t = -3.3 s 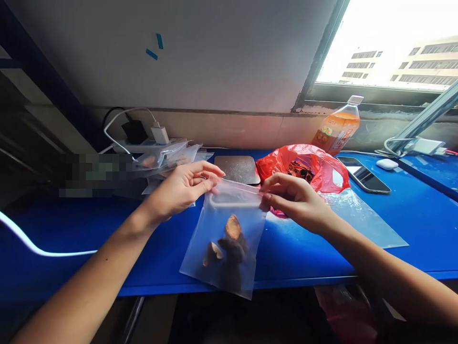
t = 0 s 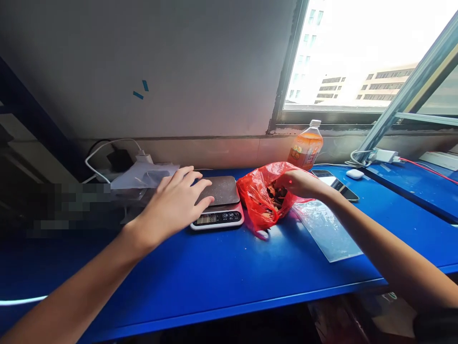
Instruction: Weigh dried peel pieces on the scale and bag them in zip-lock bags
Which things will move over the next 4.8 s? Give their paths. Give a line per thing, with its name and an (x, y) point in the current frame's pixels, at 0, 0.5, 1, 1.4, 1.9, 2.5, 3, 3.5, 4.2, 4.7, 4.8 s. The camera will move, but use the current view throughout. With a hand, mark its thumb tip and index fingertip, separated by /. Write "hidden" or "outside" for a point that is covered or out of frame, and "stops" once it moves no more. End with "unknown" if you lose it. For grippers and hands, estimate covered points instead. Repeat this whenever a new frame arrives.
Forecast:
dried peel piece: hidden hidden hidden hidden hidden (257, 198) (227, 203) (231, 212) (231, 218) (232, 212) (232, 213)
left hand: (208, 196)/(208, 184) (185, 187)/(187, 183) (190, 190)/(192, 187) (193, 193)/(195, 190) (193, 195)/(196, 190) (223, 213)/(224, 198) (230, 212)/(230, 210) (237, 221)/(233, 224) (239, 224)/(232, 228) (237, 223)/(236, 224) (238, 224)/(237, 224)
right hand: (280, 184)/(280, 191) (271, 193)/(271, 193) unknown

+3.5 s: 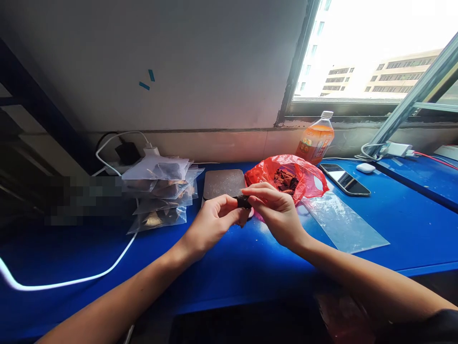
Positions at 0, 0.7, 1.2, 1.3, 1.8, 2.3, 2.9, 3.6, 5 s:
dried peel piece: (243, 203) (244, 209) (245, 204) (245, 204) (241, 203) (239, 201) (226, 179) (224, 182) hidden
left hand: (250, 212)/(245, 215) (252, 215)/(244, 219) (250, 214)/(248, 215) (251, 215)/(249, 215) (242, 207)/(241, 200) (239, 202)/(234, 197) (228, 176)/(223, 177) (227, 177)/(224, 178) (242, 198)/(246, 191)
right hand: (249, 200)/(241, 194) (248, 202)/(242, 204) (249, 201)/(247, 189) (249, 202)/(246, 189) (248, 199)/(245, 198) (246, 202)/(242, 196) (303, 171)/(301, 157) (249, 217)/(251, 218) unknown

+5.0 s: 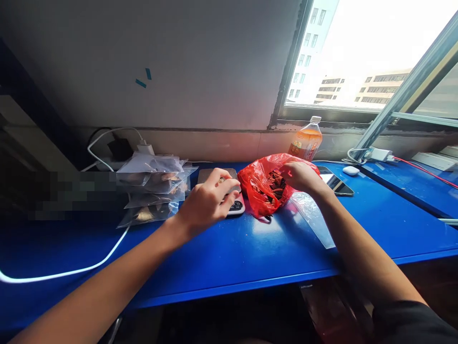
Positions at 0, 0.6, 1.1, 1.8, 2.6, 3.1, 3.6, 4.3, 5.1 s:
red plastic bag of dried peel: hidden (270, 192) (270, 192) (274, 181) stops
dried peel piece: hidden (252, 170) (229, 179) stops
dried peel piece: hidden hidden hidden hidden hidden (229, 210) (204, 186) hidden hidden
left hand: (234, 194)/(238, 187) (201, 166)/(205, 168) (214, 182)/(217, 184) (210, 177)/(211, 181) (213, 179)/(215, 184) (230, 200)/(235, 201) (200, 183)/(205, 181) (212, 178)/(214, 181) (207, 176)/(209, 181)

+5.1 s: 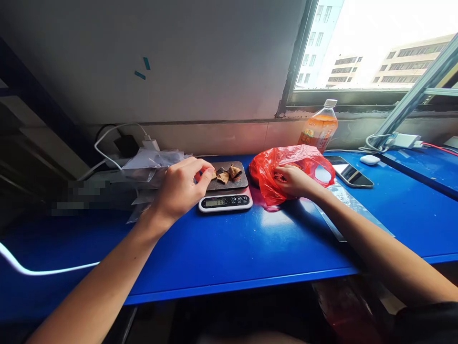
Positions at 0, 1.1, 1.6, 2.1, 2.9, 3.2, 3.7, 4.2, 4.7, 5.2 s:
clear zip-lock bag: (342, 209) (342, 209) (342, 209) (314, 225) (258, 258) (234, 254) (212, 259) (236, 271) (224, 271) (218, 268)
dried peel piece: (235, 172) (235, 172) (235, 172) (235, 172) (235, 172) (235, 172) (235, 172) (235, 172) (233, 171) (238, 203)
left hand: (211, 169)/(213, 174) (220, 177)/(225, 171) (217, 174)/(222, 171) (217, 173)/(221, 172) (238, 199)/(248, 195) (232, 200)/(235, 197) (236, 215)/(239, 229) (227, 249)/(213, 248) (212, 236)/(217, 246) (212, 224)/(217, 232)
right hand: (277, 181)/(279, 182) (282, 179)/(285, 179) (328, 165)/(325, 169) unknown

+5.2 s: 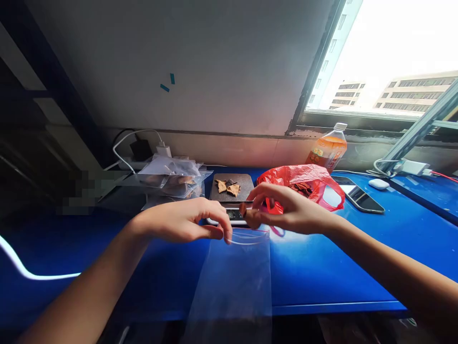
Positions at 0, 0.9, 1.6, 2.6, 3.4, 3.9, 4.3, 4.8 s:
clear zip-lock bag: (233, 289) (227, 290) (229, 264) (232, 251) (233, 275) (204, 190) (147, 122) (177, 161)
dried peel piece: (233, 188) (233, 187) (243, 208) hidden hidden hidden hidden hidden
dried peel piece: (251, 218) (226, 288) (232, 279) (234, 288) (229, 302) hidden hidden hidden
dried peel piece: (221, 185) (229, 183) (236, 199) hidden hidden hidden hidden hidden
left hand: (225, 238)/(229, 247) (223, 240)/(225, 251) (226, 207)/(228, 212) (231, 198)/(231, 190) (244, 206)/(241, 211) (178, 158)/(175, 155) (120, 92)/(122, 89) (166, 131)/(152, 125)
right hand: (253, 212)/(249, 201) (232, 191)/(225, 190) (249, 206)/(238, 209) (266, 207)/(263, 201) (248, 212)/(244, 196) (275, 190)/(281, 181) (300, 194)/(302, 181) (313, 192)/(315, 177)

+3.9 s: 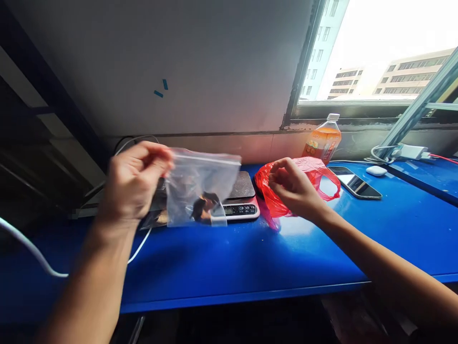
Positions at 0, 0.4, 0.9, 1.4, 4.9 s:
clear zip-lock bag: (200, 188) (143, 131) (175, 164) stops
left hand: (175, 161)/(171, 159) (116, 104)/(117, 101) (163, 136)/(149, 132) unknown
right hand: (269, 184)/(274, 175) (294, 186)/(296, 174) (309, 184)/(309, 169) (307, 180)/(301, 178) unknown

